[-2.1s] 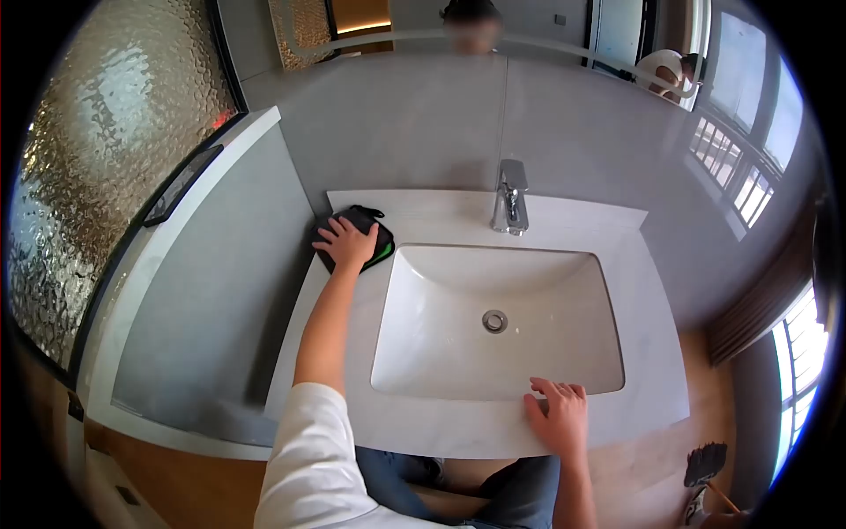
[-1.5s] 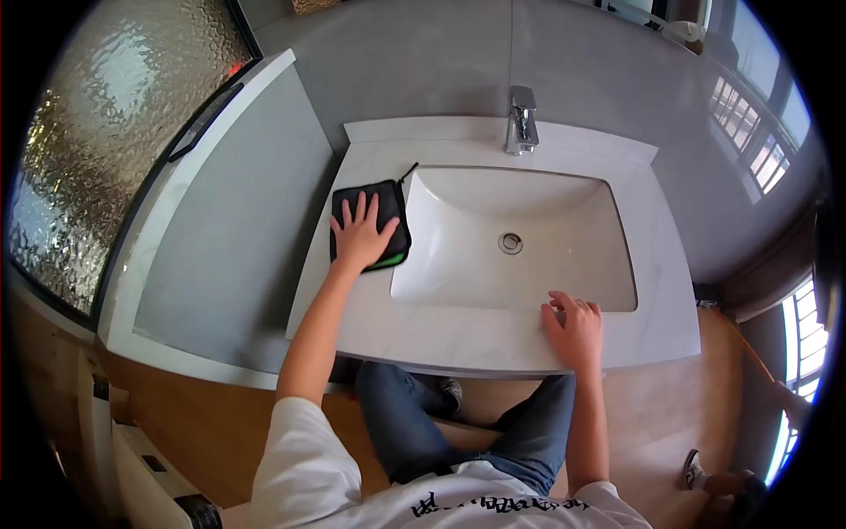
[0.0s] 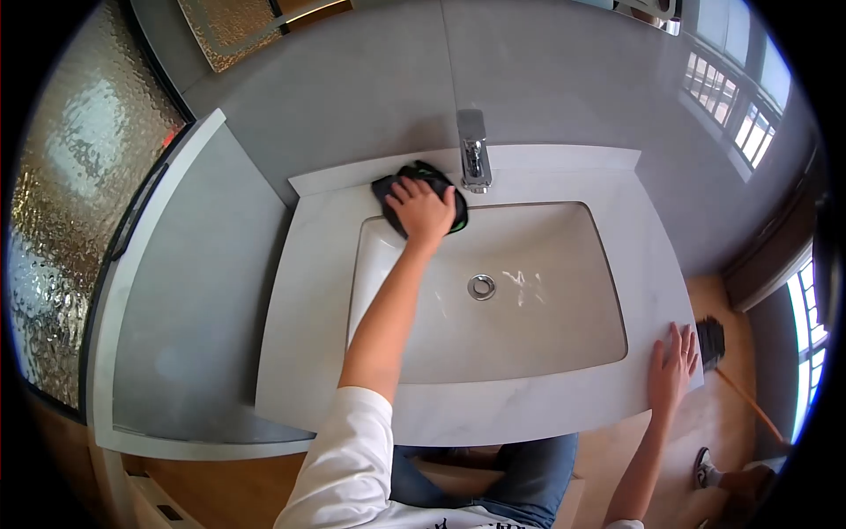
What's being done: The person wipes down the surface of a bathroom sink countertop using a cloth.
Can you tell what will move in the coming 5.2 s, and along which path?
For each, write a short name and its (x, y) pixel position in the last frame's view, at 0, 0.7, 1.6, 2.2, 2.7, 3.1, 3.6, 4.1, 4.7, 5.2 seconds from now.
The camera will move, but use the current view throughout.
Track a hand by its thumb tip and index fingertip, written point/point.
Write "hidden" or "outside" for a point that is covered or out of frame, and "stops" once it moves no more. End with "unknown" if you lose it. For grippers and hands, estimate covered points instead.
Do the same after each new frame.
dark gray and green cloth: (420, 201) (508, 205) (609, 189) (644, 249) (659, 340) (630, 220) (631, 213) (676, 363) (645, 329) (605, 205)
left hand: (449, 188)/(414, 178) (529, 204)/(511, 192) (624, 195)/(625, 179) (665, 261)/(666, 241) (673, 350)/(686, 331) (641, 209)/(647, 201) (653, 217)/(648, 193) (682, 393)/(706, 364) (663, 334)/(663, 290) (622, 199)/(600, 173)
right hand: (661, 346)/(676, 325) (658, 347)/(674, 326) (657, 348)/(671, 326) (664, 344)/(685, 323) (712, 345)/(724, 328) (690, 334)/(699, 324) (709, 336)/(720, 324) (746, 351)/(743, 331) (691, 344)/(709, 325) (688, 337)/(702, 322)

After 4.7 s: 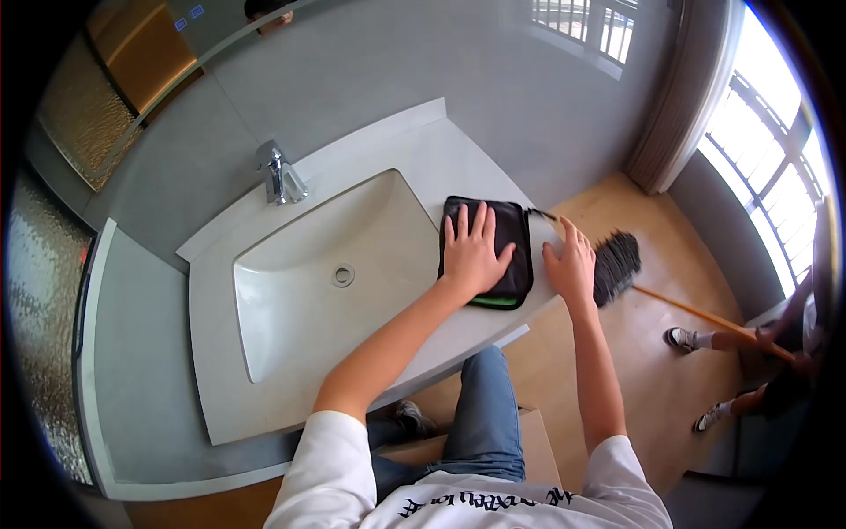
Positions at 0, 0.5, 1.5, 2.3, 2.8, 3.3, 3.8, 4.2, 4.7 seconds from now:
dark gray and green cloth: (485, 251) (424, 161) (456, 333) (348, 377) (303, 393) (340, 379) (227, 417) (247, 415) (242, 410)
left hand: (509, 248)/(489, 209) (436, 148)/(410, 136) (494, 377)/(474, 323) (381, 382)/(347, 349) (336, 381)/(303, 356) (379, 382)/(345, 352) (224, 399)/(204, 394) (271, 410)/(249, 383) (263, 403)/(231, 390)
right hand: (549, 245)/(565, 219) (540, 240)/(552, 219) (545, 234)/(551, 226) (540, 230)/(556, 218) (534, 230)/(556, 218) (541, 228)/(560, 215) (545, 225)/(562, 214) (545, 226)/(562, 214) (406, 313)/(407, 285)

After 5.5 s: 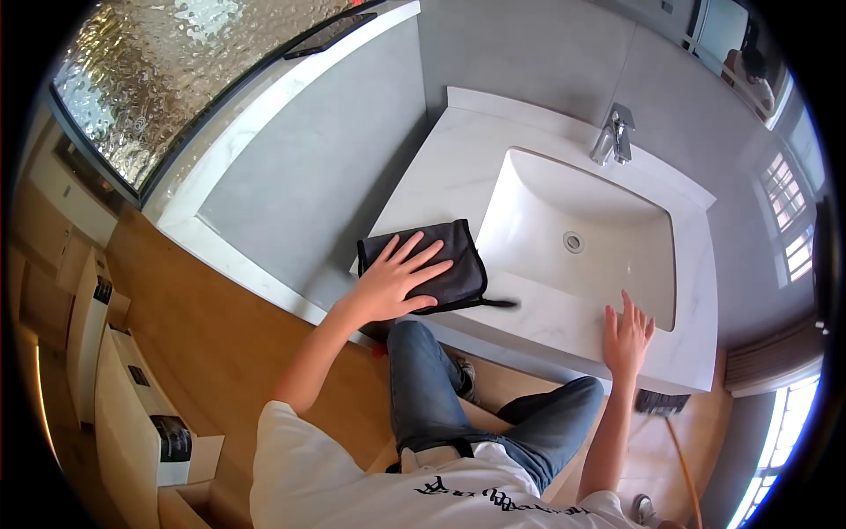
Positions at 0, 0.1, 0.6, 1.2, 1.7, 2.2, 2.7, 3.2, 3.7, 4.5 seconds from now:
dark gray and green cloth: (423, 268) (423, 268) (442, 215) (422, 285) (436, 220) (465, 138) (523, 144) (580, 169) (624, 187) (694, 220)
left hand: (435, 303)/(449, 264) (444, 299)/(444, 252) (478, 214)/(444, 180) (443, 303)/(422, 256) (469, 231)/(436, 188) (493, 143)/(465, 118) (547, 145)/(522, 123) (602, 169)/(592, 166) (640, 193)/(638, 179) (710, 230)/(706, 217)
right hand: (609, 311)/(625, 296) (610, 309)/(629, 292) (607, 311)/(631, 293) (607, 317)/(627, 297) (608, 317)/(624, 298) (606, 319)/(622, 300) (607, 319)/(622, 301) (609, 318)/(623, 301) (701, 343)/(714, 325) (692, 336)/(713, 325)

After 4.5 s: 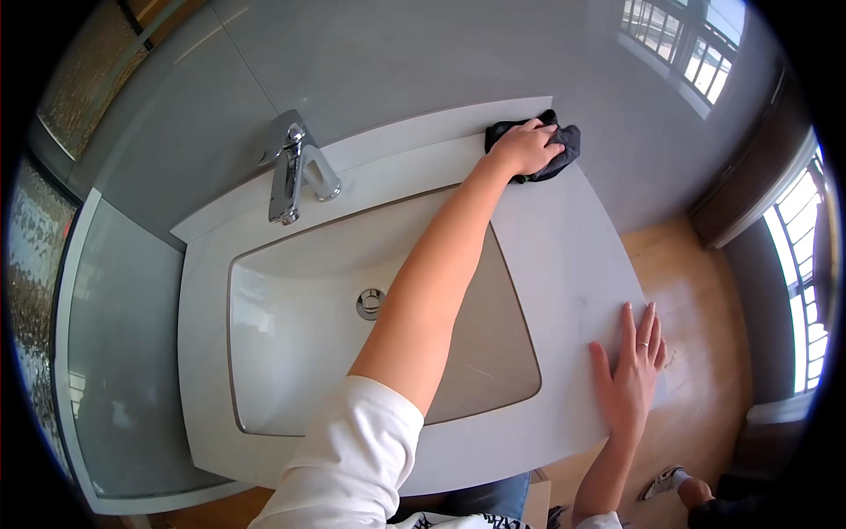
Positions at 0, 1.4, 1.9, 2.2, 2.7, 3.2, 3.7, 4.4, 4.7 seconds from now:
dark gray and green cloth: (533, 148) (545, 179) (573, 307) (579, 368) (562, 223) (567, 262) (590, 389) (582, 318) (574, 276)
left hand: (563, 147)/(552, 129) (578, 170)/(549, 140) (618, 325)/(604, 265) (623, 385)/(612, 324) (612, 225)/(574, 179) (613, 262)/(577, 214) (599, 408)/(597, 369) (513, 444)/(491, 406) (513, 444)/(492, 412)
right hand: (598, 347)/(633, 307) (602, 340)/(632, 304) (666, 340)/(677, 302) (675, 358)/(681, 314) (673, 358)/(683, 317) (661, 347)/(668, 314) (603, 421)/(628, 380) (519, 310)/(588, 253) (517, 269)/(582, 215)

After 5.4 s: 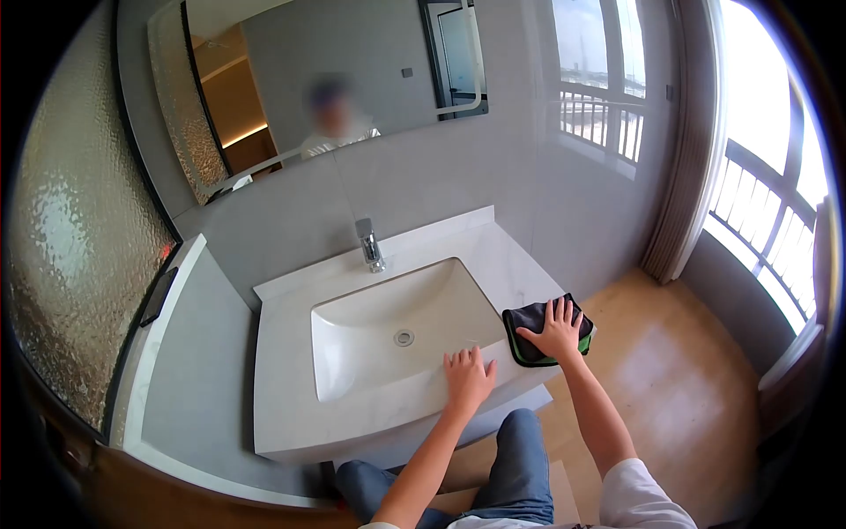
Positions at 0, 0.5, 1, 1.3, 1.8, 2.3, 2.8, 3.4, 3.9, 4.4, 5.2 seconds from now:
dark gray and green cloth: (547, 331) (544, 310) (540, 346) (534, 316) (523, 288) (543, 352) (534, 303) (528, 291) (542, 350) (527, 299) (536, 349)
left hand: (491, 360)/(475, 350) (491, 359)/(477, 346) (442, 379)/(426, 373) stops
right hand: (518, 331)/(554, 299) (517, 305)/(551, 281) (510, 352)/(548, 315) (502, 317)/(540, 286) (495, 288)/(527, 261) (518, 362)/(551, 323) (505, 301)/(540, 274) (502, 288)/(533, 264) (515, 355)/(556, 322) (496, 296)/(534, 269) (513, 357)/(541, 321)

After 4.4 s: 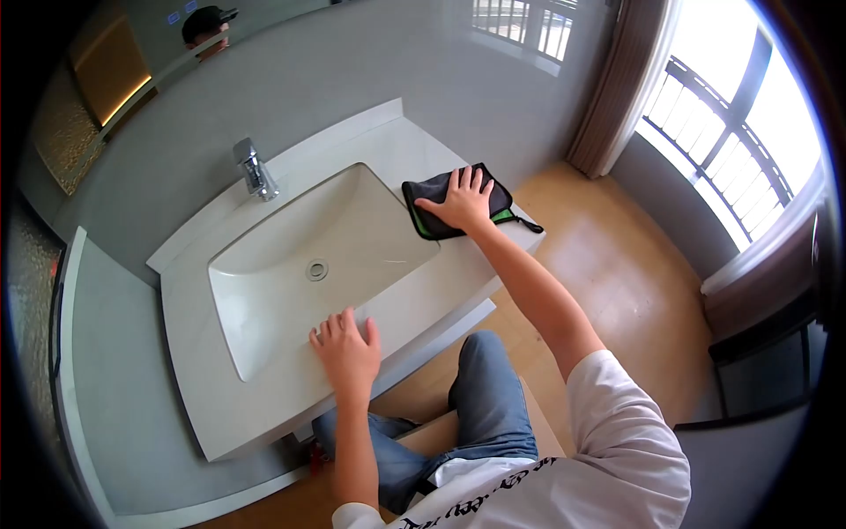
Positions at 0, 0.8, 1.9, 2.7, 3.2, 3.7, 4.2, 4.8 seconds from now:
dark gray and green cloth: (456, 202) (479, 264) (464, 254) (492, 226) (472, 265) (419, 180) (391, 140) (429, 177)
left hand: (367, 322)/(350, 314) (367, 321)/(350, 311) (367, 319)/(352, 317) (357, 322)/(351, 314) (364, 323)/(352, 313) (371, 325)/(348, 309) (380, 333)/(353, 311) (374, 326)/(354, 312)
right hand: (418, 203)/(460, 166) (452, 277)/(479, 228) (428, 261)/(457, 218) (464, 224)/(485, 195) (445, 275)/(471, 224) (386, 179)/(423, 148) (362, 139)/(403, 116) (398, 180)/(426, 149)

